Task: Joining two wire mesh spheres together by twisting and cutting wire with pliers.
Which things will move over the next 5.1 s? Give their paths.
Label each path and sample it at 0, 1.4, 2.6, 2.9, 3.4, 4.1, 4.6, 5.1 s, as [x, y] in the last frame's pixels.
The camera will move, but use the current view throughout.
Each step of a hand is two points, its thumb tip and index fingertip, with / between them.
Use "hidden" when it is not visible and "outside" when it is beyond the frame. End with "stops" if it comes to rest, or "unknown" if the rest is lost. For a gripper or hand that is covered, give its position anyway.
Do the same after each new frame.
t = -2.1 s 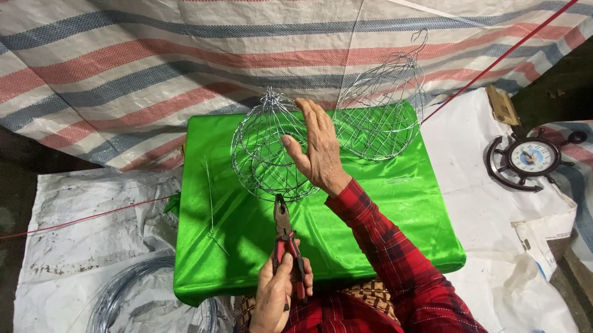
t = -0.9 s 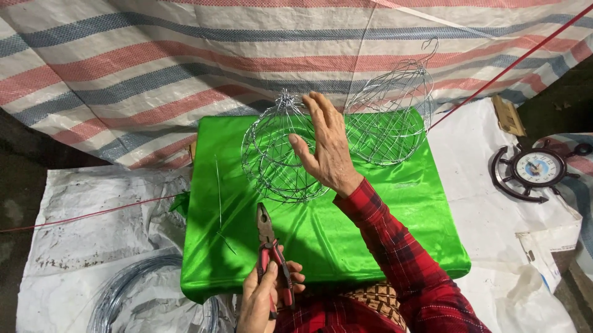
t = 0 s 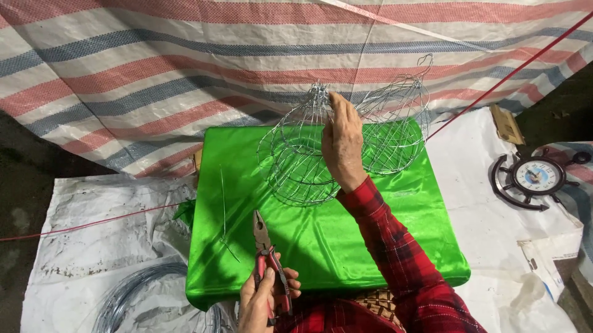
red and black pliers: [266, 255] [282, 250] [283, 250] [282, 249] [276, 251] [273, 247] stops
wire mesh sphere with twisted top: [306, 151] [302, 165] stops
left hand: [270, 271]/[279, 255] [282, 267]/[293, 255] [281, 266]/[292, 252] [281, 266]/[291, 257] [273, 270]/[286, 255] [270, 265]/[282, 254] stops
right hand: [331, 122]/[330, 92] [323, 137]/[321, 115] stops

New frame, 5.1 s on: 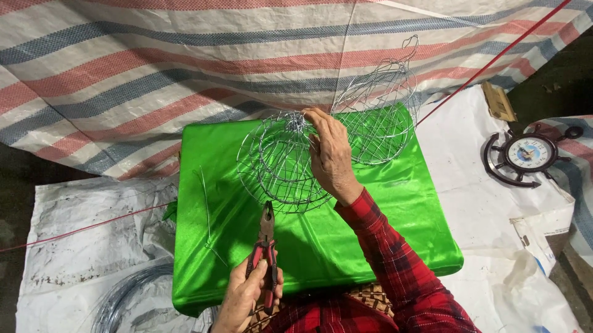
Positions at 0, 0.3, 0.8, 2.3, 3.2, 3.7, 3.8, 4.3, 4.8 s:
red and black pliers: [265, 246] [266, 246] [248, 236] [244, 244] [264, 244] [263, 242] [262, 242] [262, 250] [256, 246]
wire mesh sphere with twisted top: [285, 164] [286, 164] [288, 164] [298, 171] [293, 174] stops
left hand: [265, 263]/[276, 254] [266, 265]/[278, 250] [248, 251]/[259, 242] [246, 265]/[258, 248] [263, 264]/[274, 254] [265, 260]/[272, 251] [265, 260]/[272, 254] [264, 269]/[274, 258] [257, 262]/[268, 252]
right hand: [311, 136]/[304, 112] [312, 135]/[304, 112] [314, 135]/[307, 112] [331, 136]/[314, 113] [322, 145]/[306, 126] stops

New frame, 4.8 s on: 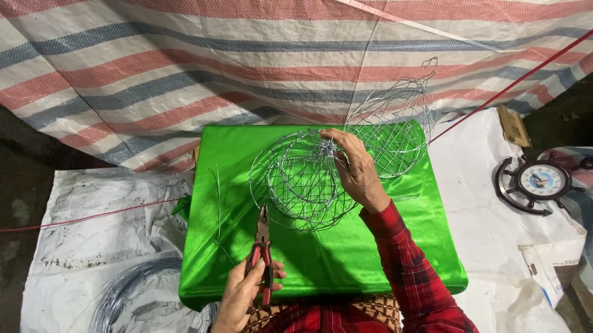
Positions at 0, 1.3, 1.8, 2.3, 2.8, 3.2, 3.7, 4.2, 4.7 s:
red and black pliers: [261, 248] [251, 233] [250, 232] [252, 233] [252, 232] [254, 234] [256, 232] stops
left hand: [262, 263]/[273, 255] [250, 245]/[263, 237] [251, 244]/[260, 242] [252, 246]/[264, 239] [255, 245]/[262, 242] [256, 248]/[265, 236] [259, 246]/[266, 241] [261, 251]/[271, 243] [262, 252]/[268, 246]

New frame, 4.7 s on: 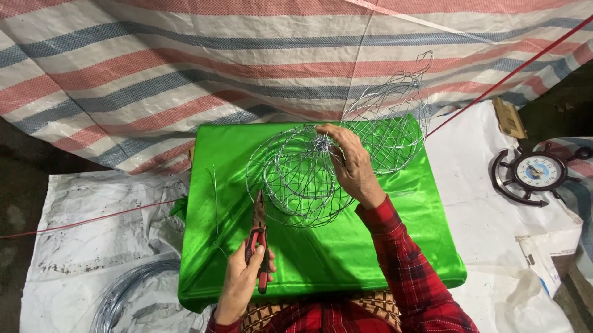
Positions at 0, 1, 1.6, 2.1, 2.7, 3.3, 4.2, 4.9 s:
red and black pliers: [258, 232] [235, 216] [237, 215] [236, 215] [239, 213] [238, 214] [266, 231] [278, 240]
left hand: [262, 250]/[269, 244] [230, 227]/[241, 220] [235, 227]/[242, 228] [236, 228]/[243, 224] [238, 227]/[244, 226] [238, 228]/[245, 224] [265, 248]/[279, 234] [279, 257]/[292, 241]

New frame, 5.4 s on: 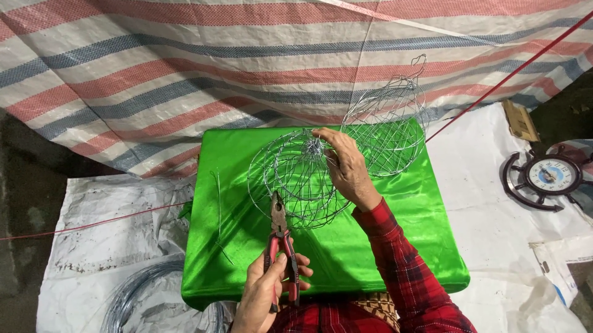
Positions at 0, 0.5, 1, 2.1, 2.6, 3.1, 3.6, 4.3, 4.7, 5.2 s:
left hand: [283, 256]/[294, 240] [280, 255]/[290, 246] [277, 257]/[290, 239] [275, 253]/[285, 236] [272, 255]/[285, 241] [276, 254]/[285, 235] [276, 254]/[285, 243] [269, 253]/[281, 234] [269, 254]/[279, 249] [264, 254]/[280, 240]

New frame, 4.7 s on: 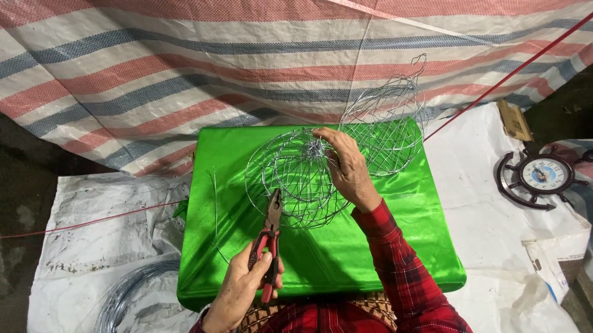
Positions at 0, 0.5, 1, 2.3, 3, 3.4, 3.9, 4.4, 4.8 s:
red and black pliers: [270, 236] [268, 238] [258, 239] [275, 225] [275, 234] [291, 229] [297, 224] [300, 220] [294, 220]
left hand: [269, 255]/[278, 249] [264, 254]/[280, 240] [254, 256]/[270, 242] [274, 243]/[287, 224] [275, 257]/[285, 232] [290, 247]/[304, 233] [296, 241]/[312, 226] [298, 240]/[313, 219] [297, 241]/[307, 225]
right hand: [325, 151]/[316, 132] [326, 150]/[317, 131] [327, 151]/[317, 131] [323, 150]/[314, 130] [324, 165]/[326, 130] [332, 169]/[336, 137] [337, 164]/[336, 136] [338, 168]/[334, 138] [336, 170]/[333, 139]

